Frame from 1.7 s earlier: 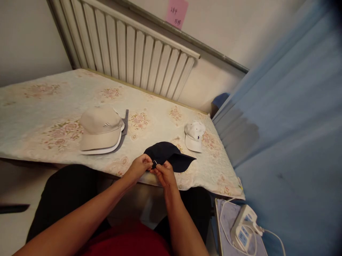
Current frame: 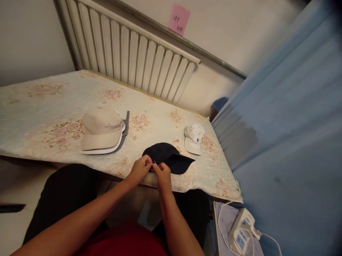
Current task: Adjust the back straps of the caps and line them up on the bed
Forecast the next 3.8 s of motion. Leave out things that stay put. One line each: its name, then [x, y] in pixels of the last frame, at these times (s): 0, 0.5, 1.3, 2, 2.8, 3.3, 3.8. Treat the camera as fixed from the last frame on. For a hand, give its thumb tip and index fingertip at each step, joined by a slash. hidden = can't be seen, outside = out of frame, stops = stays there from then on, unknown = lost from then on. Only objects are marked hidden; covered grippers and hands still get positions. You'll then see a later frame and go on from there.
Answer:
dark navy baseball cap: [166, 156] [167, 156] [163, 149] [157, 145] [156, 149] stops
left hand: [152, 164]/[151, 165] [152, 169]/[150, 154] [145, 149]/[148, 141] [142, 152]/[145, 146] [140, 148]/[142, 149] stops
right hand: [154, 164]/[156, 169] [157, 158]/[158, 164] [155, 145]/[158, 146] [153, 142]/[157, 141] [139, 152]/[139, 144] [142, 165]/[145, 153] [175, 167]/[181, 164]

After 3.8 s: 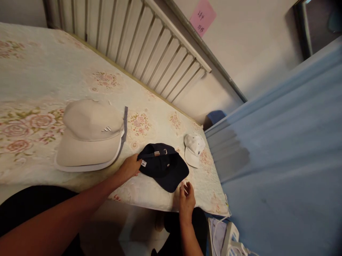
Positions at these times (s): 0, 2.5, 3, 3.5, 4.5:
dark navy baseball cap: [164, 165] [134, 169] [135, 175] [153, 170] [151, 174]
right hand: [181, 186]/[186, 181] [141, 188]/[145, 175] [151, 172]/[148, 168] [170, 170]/[168, 166] [171, 169]/[165, 167]

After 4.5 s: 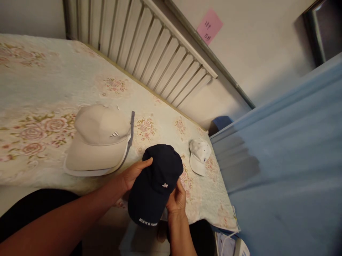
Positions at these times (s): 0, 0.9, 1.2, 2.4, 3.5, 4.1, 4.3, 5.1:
dark navy baseball cap: [157, 181] [162, 165] [162, 163] [157, 171] stops
right hand: [177, 177]/[171, 174] [148, 187]/[147, 172] [136, 189]/[140, 170] [162, 168]/[167, 155] [168, 178]/[175, 165] [158, 175]/[162, 160] [165, 176]/[171, 164] [160, 179]/[168, 164]

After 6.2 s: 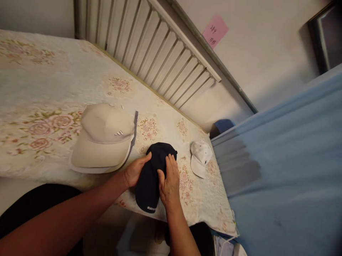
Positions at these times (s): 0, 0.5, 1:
left hand: [152, 155]/[164, 161] [151, 151]/[162, 154] [153, 152]/[166, 162]
right hand: [160, 170]/[166, 156] [148, 172]/[153, 155] [168, 175]/[173, 164]

